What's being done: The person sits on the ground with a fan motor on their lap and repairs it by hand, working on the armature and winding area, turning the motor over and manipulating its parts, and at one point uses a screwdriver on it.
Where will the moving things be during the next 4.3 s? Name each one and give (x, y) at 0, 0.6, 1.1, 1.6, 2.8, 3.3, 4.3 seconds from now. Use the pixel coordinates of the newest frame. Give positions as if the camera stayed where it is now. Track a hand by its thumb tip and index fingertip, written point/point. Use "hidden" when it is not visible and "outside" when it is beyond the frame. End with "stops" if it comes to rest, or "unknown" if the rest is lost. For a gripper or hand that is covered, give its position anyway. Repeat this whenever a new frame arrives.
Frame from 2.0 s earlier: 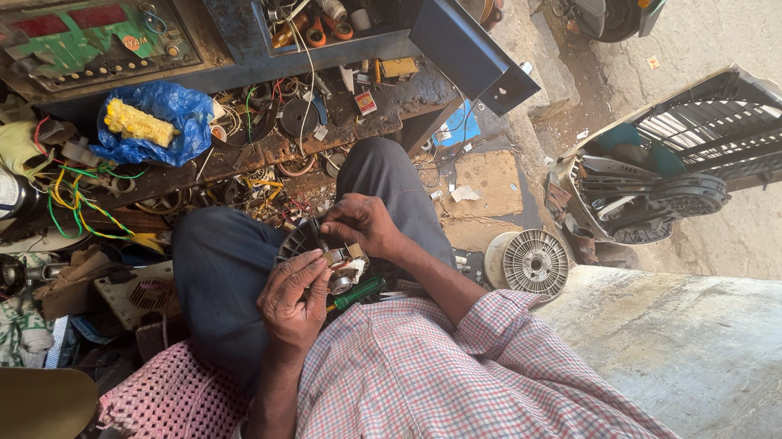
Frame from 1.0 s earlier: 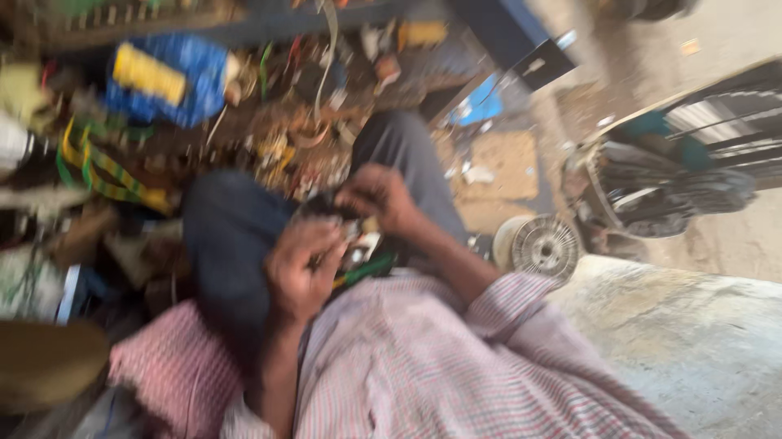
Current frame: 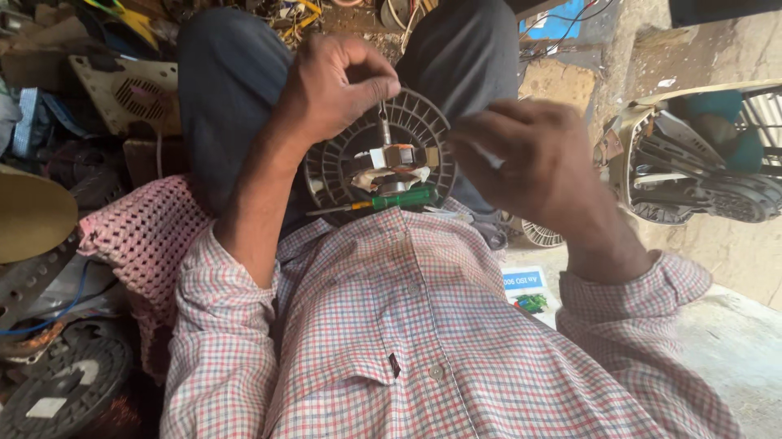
left hand: (397, 89)/(390, 82) (384, 206)/(389, 197) (407, 110)/(400, 101) (434, 118)/(414, 103) (392, 113)/(378, 107) (382, 205)/(374, 195) (412, 131)/(410, 118)
right hand: (450, 162)/(450, 156) (412, 141)/(409, 131) (440, 229)/(436, 227) (453, 101)/(452, 93) (435, 84)/(432, 79) (391, 124)/(398, 119) (436, 206)/(435, 207)

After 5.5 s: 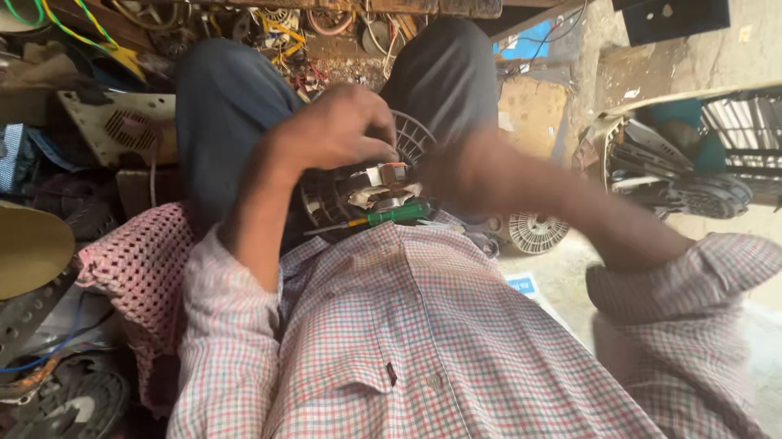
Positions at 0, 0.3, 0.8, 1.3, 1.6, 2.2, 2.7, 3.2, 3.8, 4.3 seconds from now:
left hand: (409, 144)/(402, 128) (375, 217)/(375, 213) (390, 126)/(372, 122) (372, 212)/(364, 203) (407, 144)/(399, 130) (410, 145)/(398, 131) (404, 140)/(388, 137) (372, 212)/(356, 214) (383, 225)/(375, 217) (399, 193)/(397, 181)
right hand: (446, 179)/(440, 181) (396, 159)/(391, 156) (444, 126)/(443, 115) (388, 134)/(386, 128) (445, 200)/(435, 193) (443, 179)/(430, 172) (430, 103)/(436, 95) (392, 123)/(396, 122) (391, 147)/(388, 144) (415, 233)/(415, 225)

